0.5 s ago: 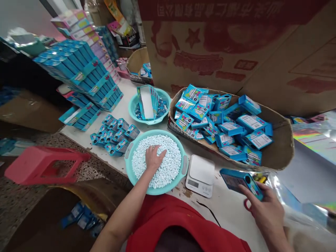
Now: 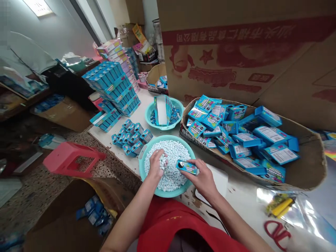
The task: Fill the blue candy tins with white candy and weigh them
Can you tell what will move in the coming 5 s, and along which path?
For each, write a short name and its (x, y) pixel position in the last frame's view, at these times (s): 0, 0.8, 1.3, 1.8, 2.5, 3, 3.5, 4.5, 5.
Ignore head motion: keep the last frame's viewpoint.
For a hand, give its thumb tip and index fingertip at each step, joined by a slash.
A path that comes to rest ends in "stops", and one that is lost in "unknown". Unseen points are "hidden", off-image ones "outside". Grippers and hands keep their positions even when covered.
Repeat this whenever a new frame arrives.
blue candy tin: (187, 167) (176, 162) (177, 161) (178, 159) (192, 162) (187, 158) (177, 164) stops
left hand: (164, 149)/(164, 152) (165, 144)/(164, 148) (168, 142)/(168, 146) (167, 140)/(168, 144) (169, 141)/(169, 142) (172, 156)/(172, 158) (163, 142)/(163, 148) (167, 139)/(167, 146) (168, 139)/(169, 146)
right hand: (182, 170)/(185, 162) (169, 167)/(172, 159) (170, 164)/(173, 156) (170, 163)/(173, 155) (184, 162)/(189, 152) (181, 159)/(185, 153) (171, 166)/(175, 159) (169, 164)/(174, 156) (170, 162)/(175, 155)

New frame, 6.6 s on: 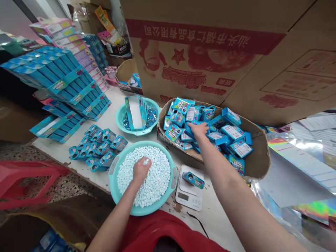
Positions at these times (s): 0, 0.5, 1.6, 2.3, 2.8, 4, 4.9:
blue candy tin: (198, 129) (203, 169) (151, 175) (153, 172) (154, 169) (157, 173) (151, 176)
left hand: (150, 160)/(150, 161) (139, 154)/(140, 156) (140, 153)/(141, 159) (140, 151)/(144, 154) (145, 152)/(147, 155) (141, 156)/(142, 158) (141, 154)/(138, 152)
right hand: (187, 117)/(192, 118) (203, 165)/(198, 154) (148, 178)/(150, 168) (151, 176)/(151, 167) (151, 173)/(152, 163) (155, 178)/(157, 169) (151, 179)/(152, 169)

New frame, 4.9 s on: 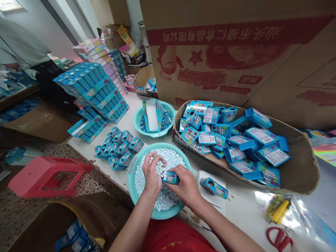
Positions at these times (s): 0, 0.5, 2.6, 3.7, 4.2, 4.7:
blue candy tin: (214, 188) (214, 188) (214, 188) (209, 182) (192, 177) (221, 185)
blue candy tin: (170, 178) (173, 172) (290, 236) (273, 238) stops
left hand: (160, 155)/(156, 153) (157, 152)/(159, 158) (170, 168)/(164, 169) (177, 158)/(186, 168) (177, 157)/(185, 168) (166, 161)/(169, 165)
right hand: (169, 181)/(169, 171) (169, 178)/(170, 168) (285, 236)/(289, 229) (208, 188)/(211, 179) (193, 181)/(192, 174) (222, 191)/(227, 181)

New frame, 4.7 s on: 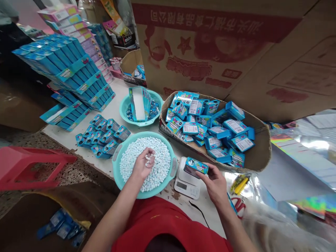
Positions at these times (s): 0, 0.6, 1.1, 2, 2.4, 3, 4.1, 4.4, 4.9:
blue candy tin: (196, 167) (197, 171) (197, 171) (186, 167) (62, 141) hidden (90, 148) stops
blue candy tin: (232, 204) (232, 204) (232, 204) (232, 204) (215, 188) (196, 168) (195, 171) stops
left hand: (151, 148)/(152, 151) (153, 154)/(155, 155) (150, 154)/(154, 156) (182, 173)/(187, 161) (67, 141)/(53, 139) unknown
right hand: (197, 171)/(202, 164) (211, 177)/(215, 172) (215, 183)/(212, 174) (191, 175)/(196, 162) unknown

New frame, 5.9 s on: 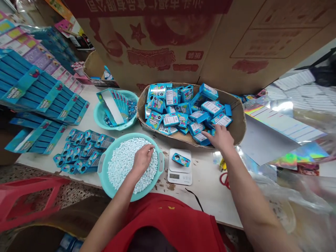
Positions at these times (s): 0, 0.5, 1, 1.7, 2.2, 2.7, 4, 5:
blue candy tin: (181, 160) (181, 160) (181, 160) (168, 155) (100, 148) (100, 152) (114, 137) (114, 137)
blue candy tin: (217, 138) (216, 137) (226, 154) (206, 162) (126, 128) (114, 116) (157, 160) (151, 160)
left hand: (153, 149)/(156, 148) (143, 162)/(144, 159) (164, 159)/(166, 160) (168, 159)/(165, 153) (97, 152)/(93, 148) (95, 155)/(91, 152) (138, 153)/(134, 150) (124, 139)/(126, 139)
right hand: (202, 133)/(210, 130) (202, 135)/(207, 135) (229, 149)/(223, 149) (207, 159)/(204, 152) (124, 123)/(126, 122) (114, 111)/(116, 111) (156, 152)/(159, 149) (150, 154)/(154, 152)

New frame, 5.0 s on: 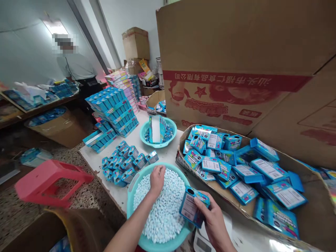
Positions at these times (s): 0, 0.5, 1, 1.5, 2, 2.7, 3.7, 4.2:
blue candy tin: (194, 206) (197, 202) (196, 205) (187, 210) (179, 203) (166, 199) stops
left hand: (164, 166)/(165, 166) (160, 141)/(159, 141) unknown
right hand: (195, 198)/(196, 196) (199, 194)/(198, 192) (199, 196)/(197, 193) (191, 198)/(190, 194) (174, 208)/(179, 198) (163, 203)/(164, 193) (162, 205)/(167, 194) (163, 203)/(168, 192)

